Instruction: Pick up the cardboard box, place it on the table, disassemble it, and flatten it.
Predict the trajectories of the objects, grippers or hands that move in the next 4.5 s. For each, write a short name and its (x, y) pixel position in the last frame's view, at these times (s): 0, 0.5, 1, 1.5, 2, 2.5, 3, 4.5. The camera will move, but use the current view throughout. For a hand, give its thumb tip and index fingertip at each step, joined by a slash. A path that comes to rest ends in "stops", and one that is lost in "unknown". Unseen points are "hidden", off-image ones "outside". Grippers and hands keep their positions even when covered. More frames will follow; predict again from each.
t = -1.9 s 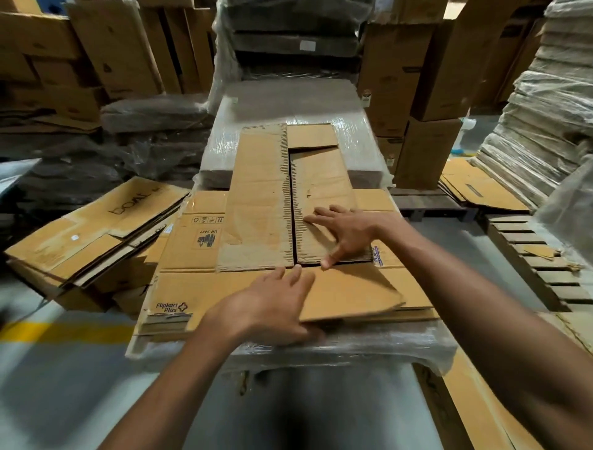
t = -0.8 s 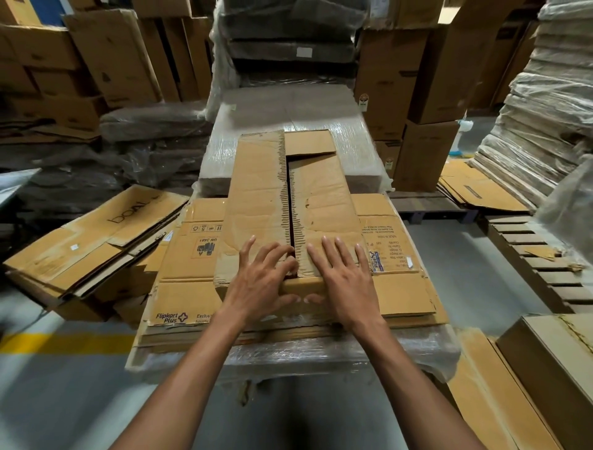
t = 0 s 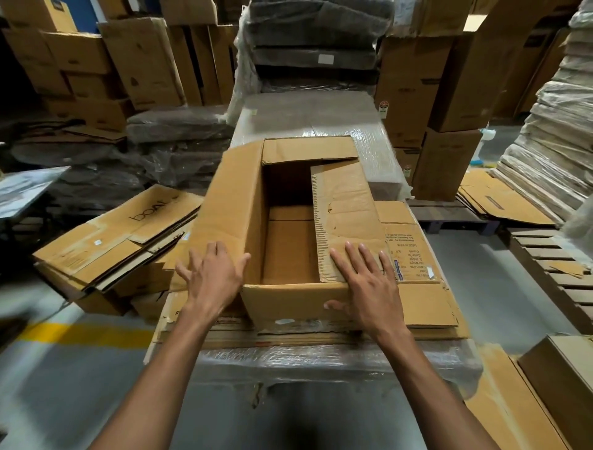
brown boAt cardboard box: (298, 232) (314, 247) (314, 228) (304, 218) (350, 235) (356, 234) (361, 235) (359, 253)
left hand: (245, 257)/(218, 247) (248, 260)/(253, 267) (238, 244)/(243, 242) (278, 224)/(268, 185) (341, 271)/(329, 255) (346, 262)/(322, 249) (260, 225)/(238, 209) (230, 245)/(221, 232)
right hand: (324, 304)/(337, 246) (241, 246)/(252, 257) (240, 221)/(244, 224) (348, 214)/(344, 211) (411, 260)/(409, 251) (354, 262)/(357, 263) (353, 262)/(357, 266) (321, 209)/(327, 189)

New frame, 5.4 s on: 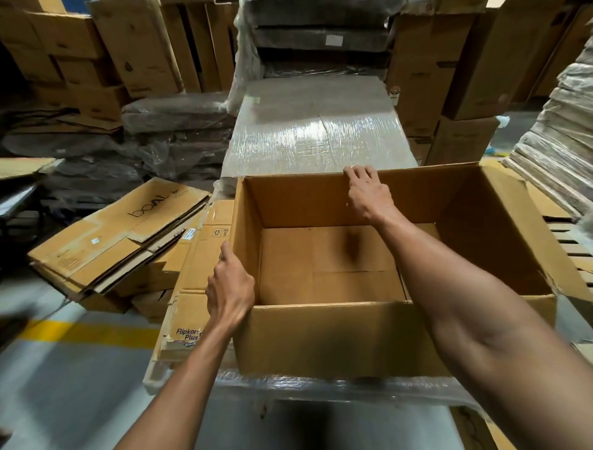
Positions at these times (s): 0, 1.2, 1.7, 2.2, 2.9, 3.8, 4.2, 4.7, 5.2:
brown boAt cardboard box: (380, 264) (369, 261) (362, 256) (356, 251) (336, 231) (332, 241) (335, 249) (339, 264) (332, 267)
left hand: (235, 265)/(222, 243) (233, 308)/(231, 300) unknown
right hand: (354, 198)/(350, 167) (523, 293)/(542, 288) unknown

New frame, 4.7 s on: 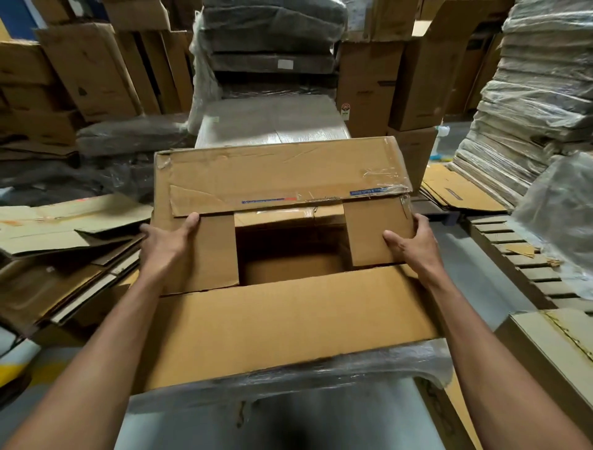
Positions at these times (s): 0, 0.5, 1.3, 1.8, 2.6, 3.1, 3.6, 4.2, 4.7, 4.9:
brown boAt cardboard box: (289, 255) (283, 259) (283, 262) (278, 244) (280, 235) (283, 224) (298, 220) (299, 217) (298, 226) (293, 230)
left hand: (192, 211)/(145, 226) (234, 245)/(157, 228) (240, 269)/(173, 246) (239, 270)/(167, 239) (233, 240)/(171, 208) (235, 229)/(178, 199) (242, 231)/(187, 201) (242, 225)/(188, 201) (219, 182)/(216, 195) (191, 184)/(204, 188)
right hand: (384, 230)/(411, 214) (380, 239)/(413, 219) (284, 224)/(288, 208) (289, 171)/(287, 130) (300, 168)/(291, 134) (325, 227)/(336, 221) (390, 230)/(409, 189) (390, 223)/(409, 200) (383, 236)/(387, 226) (388, 262)/(439, 258)

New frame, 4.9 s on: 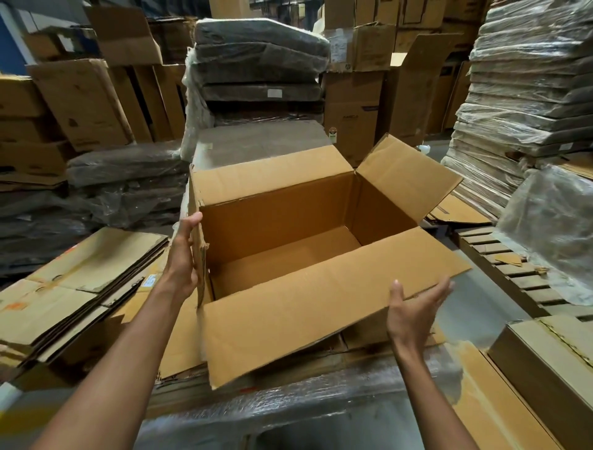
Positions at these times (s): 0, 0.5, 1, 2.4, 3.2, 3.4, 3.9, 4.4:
brown boAt cardboard box: (301, 252) (290, 251) (287, 242) (287, 213) (325, 223) (330, 269) (315, 271) (291, 268)
left hand: (202, 213)/(212, 215) (188, 226)/(184, 231) (193, 211)/(196, 207) (253, 224)/(250, 228) (227, 200)/(224, 198) (220, 247)/(231, 246) (316, 342)/(308, 347) (223, 313)/(221, 315)
right hand: (393, 279)/(441, 272) (367, 268)/(420, 277) (338, 184)/(355, 177) (333, 182)/(337, 177) (386, 264)/(366, 264) (373, 297)/(359, 301) (324, 290)/(332, 302) (365, 287)/(361, 295)

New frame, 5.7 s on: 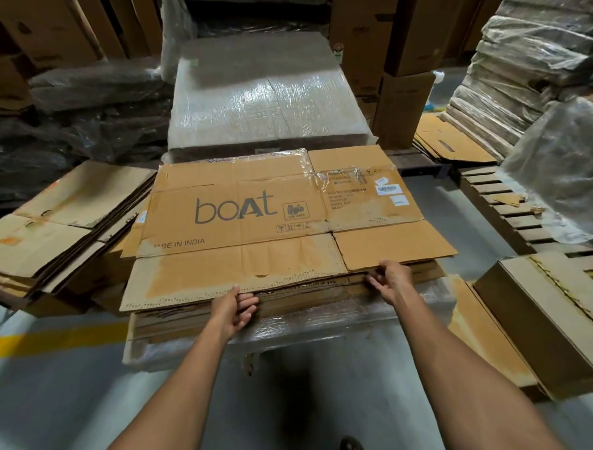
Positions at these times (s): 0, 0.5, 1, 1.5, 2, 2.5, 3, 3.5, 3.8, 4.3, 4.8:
brown boAt cardboard box: (283, 223) (289, 234) stops
pale cardboard box with yellow tape: (542, 320) (542, 320) (542, 320) (575, 312) (559, 311) (573, 304) outside (474, 115) (343, 152) (309, 199) (306, 197)
left hand: (238, 286)/(253, 296) (364, 270)/(368, 275) (589, 317)/(585, 321) outside outside/(572, 347) (588, 300)/(561, 298) outside/(584, 212) (514, 106)/(459, 101) (332, 163)/(289, 159) (298, 249)/(255, 245) (371, 258)/(359, 219)
right hand: (380, 265)/(379, 263) (446, 278)/(445, 271) outside outside outside outside outside outside (487, 146)/(494, 154) (416, 225)/(423, 226) (357, 292)/(360, 303)

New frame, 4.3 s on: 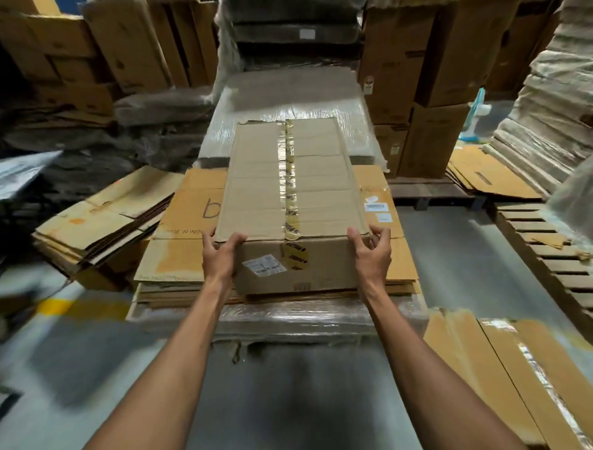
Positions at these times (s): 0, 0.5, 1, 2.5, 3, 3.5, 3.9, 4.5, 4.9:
pale cardboard box with yellow tape: (291, 204) (291, 203) (294, 190) (289, 162) (280, 195) (277, 194) (280, 201) stops
left hand: (245, 231)/(220, 227) (308, 248)/(302, 215) (313, 196)/(300, 154) (264, 191)/(257, 199) (272, 254)/(274, 258) (240, 200)/(243, 198) (265, 189)/(262, 174) (272, 195)/(274, 180) (280, 186)/(269, 169)
right hand: (352, 226)/(364, 229) (311, 285)/(311, 295) (294, 243)/(294, 248) (256, 156)/(269, 99) (257, 227)/(244, 182) (254, 219)/(258, 205) (260, 196)/(268, 182) (270, 181)/(272, 181) (274, 162)/(276, 160)

